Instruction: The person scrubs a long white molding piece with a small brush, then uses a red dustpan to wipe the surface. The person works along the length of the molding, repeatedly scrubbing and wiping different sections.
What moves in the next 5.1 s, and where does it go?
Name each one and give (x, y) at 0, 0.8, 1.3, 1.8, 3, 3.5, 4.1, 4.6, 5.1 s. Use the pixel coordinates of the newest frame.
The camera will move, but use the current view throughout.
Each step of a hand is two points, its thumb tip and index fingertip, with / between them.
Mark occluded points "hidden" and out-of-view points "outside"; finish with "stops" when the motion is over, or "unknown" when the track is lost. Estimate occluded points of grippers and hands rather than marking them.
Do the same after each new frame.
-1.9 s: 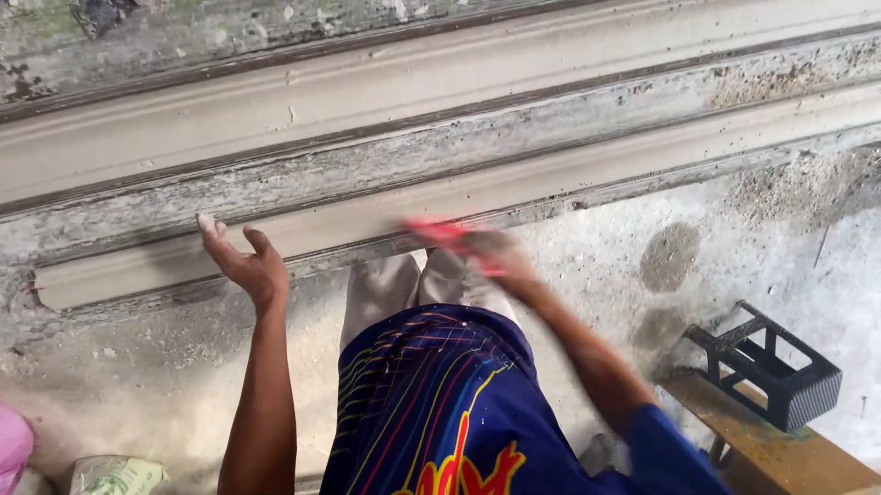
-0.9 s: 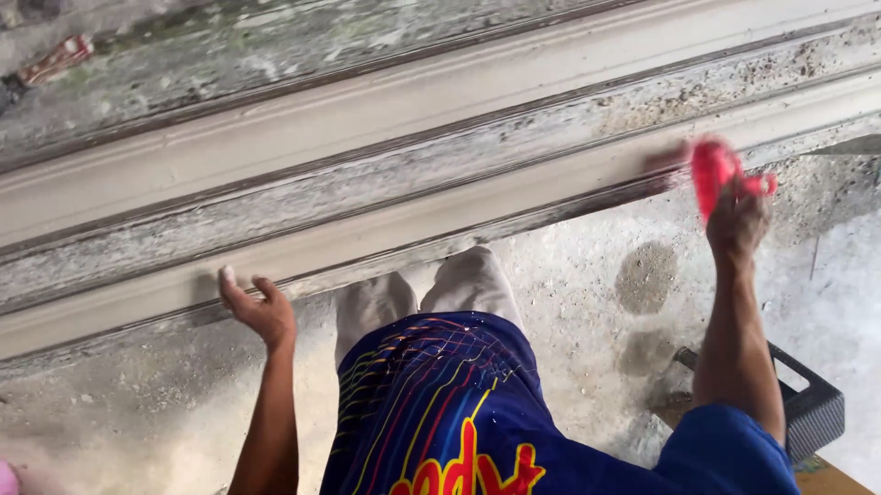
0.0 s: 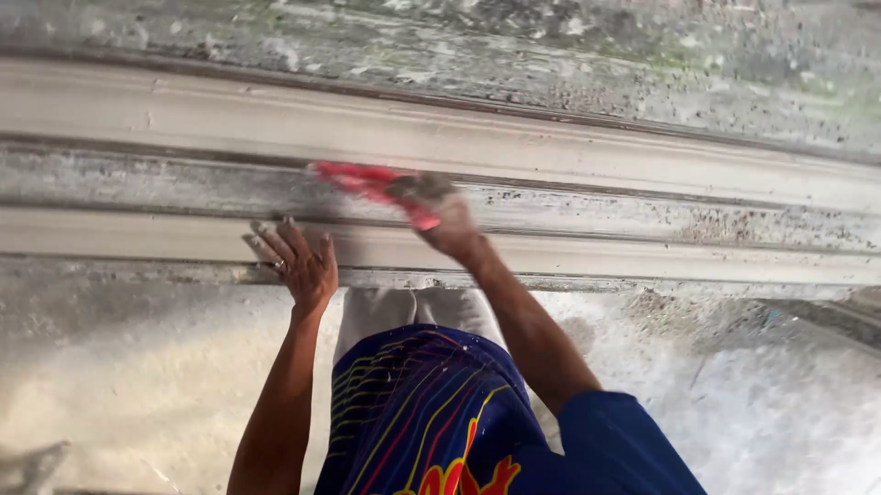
small red hand brush: (369, 183) (139, 61) (684, 142) (480, 173) (627, 51) (781, 84) (690, 70) outside outside
left hand: (327, 237)/(289, 218) (340, 238)/(309, 215) (340, 243)/(308, 218) (337, 237)/(301, 214) (446, 133)/(398, 134) (454, 138)/(396, 142) (555, 140)/(490, 146) (633, 143)/(577, 144) (635, 147)/(580, 145)
right hand: (423, 203)/(417, 184) (221, 76)/(214, 71) (670, 140)/(689, 146) (505, 200)/(501, 188) (667, 59)/(660, 56) (804, 85)/(803, 80) (709, 81)/(714, 67) outside outside

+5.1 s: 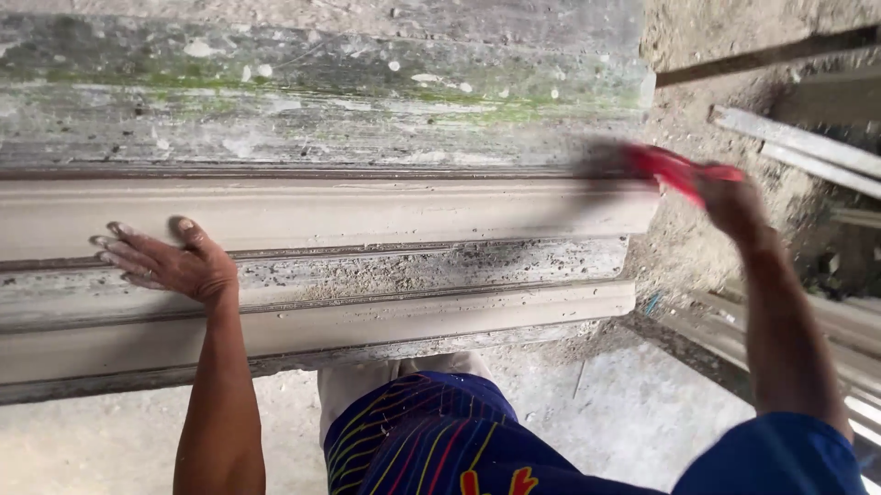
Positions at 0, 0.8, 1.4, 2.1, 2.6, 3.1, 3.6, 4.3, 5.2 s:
small red hand brush: (672, 169) (313, 170) (259, 220) (369, 226) (461, 239) (553, 212) (566, 163) (630, 180) (618, 275)
left hand: (179, 225)/(113, 227) (179, 224)/(121, 218) (139, 252)/(119, 227) (126, 332)/(78, 327) (128, 333)/(77, 321) (179, 340)/(134, 328) (278, 338)/(233, 328) (221, 415)/(178, 422) (177, 375)/(148, 365)
right hand: (691, 173)/(687, 175) (351, 176)/(339, 165) (317, 238)/(309, 227) (392, 255)/(378, 241) (484, 258)/(482, 249) (586, 236)/(578, 226) (599, 183)/(577, 173) (611, 197)/(616, 191) (633, 260)/(635, 273)

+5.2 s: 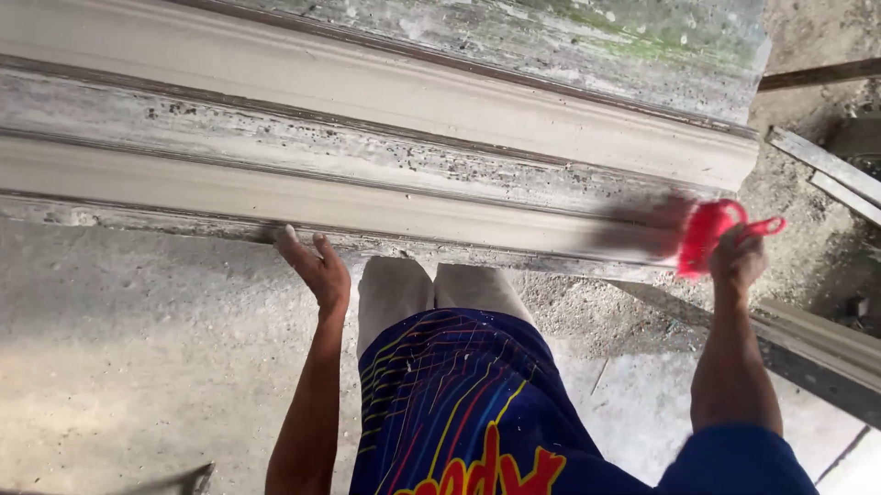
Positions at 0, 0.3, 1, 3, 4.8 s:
small red hand brush: (713, 234) (441, 174) (671, 198) (28, 253) (720, 276)
left hand: (317, 238)/(286, 230) (334, 225)/(301, 211) (426, 234)/(395, 227) (265, 334)/(238, 336) (321, 213)/(295, 190)
right hand: (735, 217)/(730, 234) (483, 192)/(474, 185) (692, 211)/(684, 203) (155, 224)/(149, 215) (712, 294)/(706, 294)

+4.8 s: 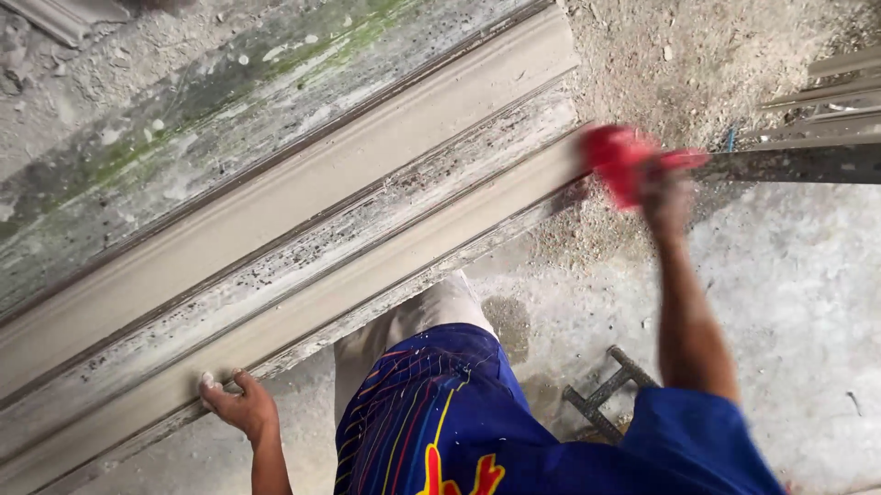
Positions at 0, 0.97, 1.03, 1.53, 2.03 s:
small red hand brush: (626, 162) (338, 169) (266, 225) outside outside
left hand: (234, 376)/(204, 374) outside outside outside outside
right hand: (652, 171)/(647, 173) (376, 140)/(380, 140) (298, 183)/(307, 185) (2, 270)/outside outside

